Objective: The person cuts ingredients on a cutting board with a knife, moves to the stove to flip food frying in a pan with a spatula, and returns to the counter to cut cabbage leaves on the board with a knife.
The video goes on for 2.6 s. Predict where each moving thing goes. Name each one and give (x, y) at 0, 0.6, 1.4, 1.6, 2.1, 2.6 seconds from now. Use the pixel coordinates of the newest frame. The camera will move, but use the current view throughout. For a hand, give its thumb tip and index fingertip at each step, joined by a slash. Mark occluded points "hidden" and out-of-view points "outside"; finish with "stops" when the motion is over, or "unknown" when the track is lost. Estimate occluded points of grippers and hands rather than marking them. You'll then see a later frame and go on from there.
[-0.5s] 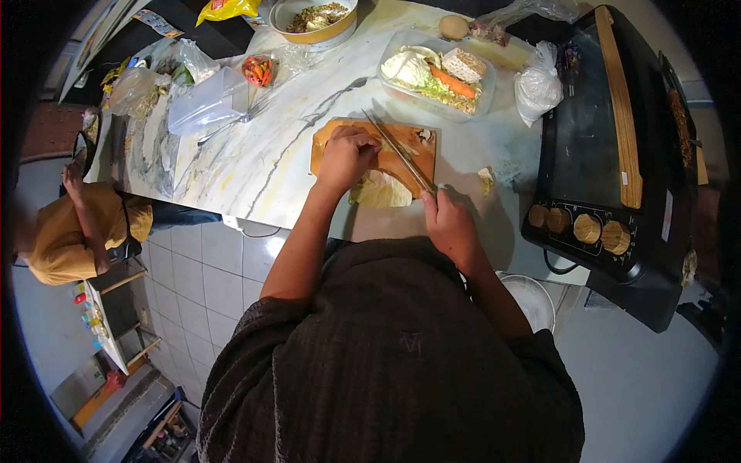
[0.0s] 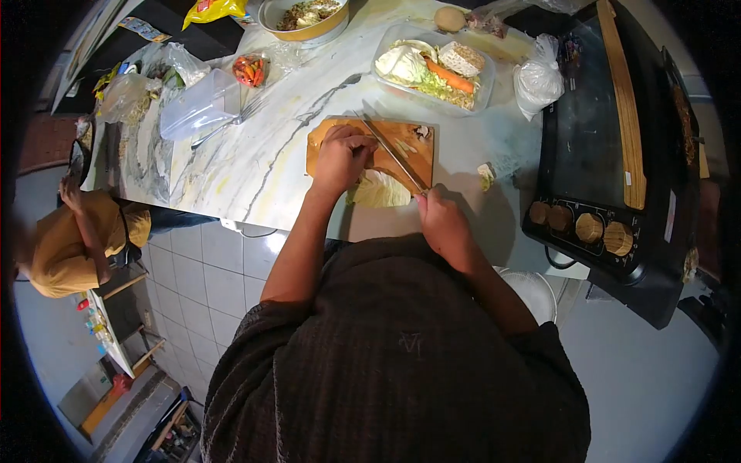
right hand: (419, 196)/(432, 203) (419, 191)/(433, 195) (435, 204)/(448, 210) (428, 202)/(440, 208) (414, 198)/(430, 201) (415, 194)/(430, 197)

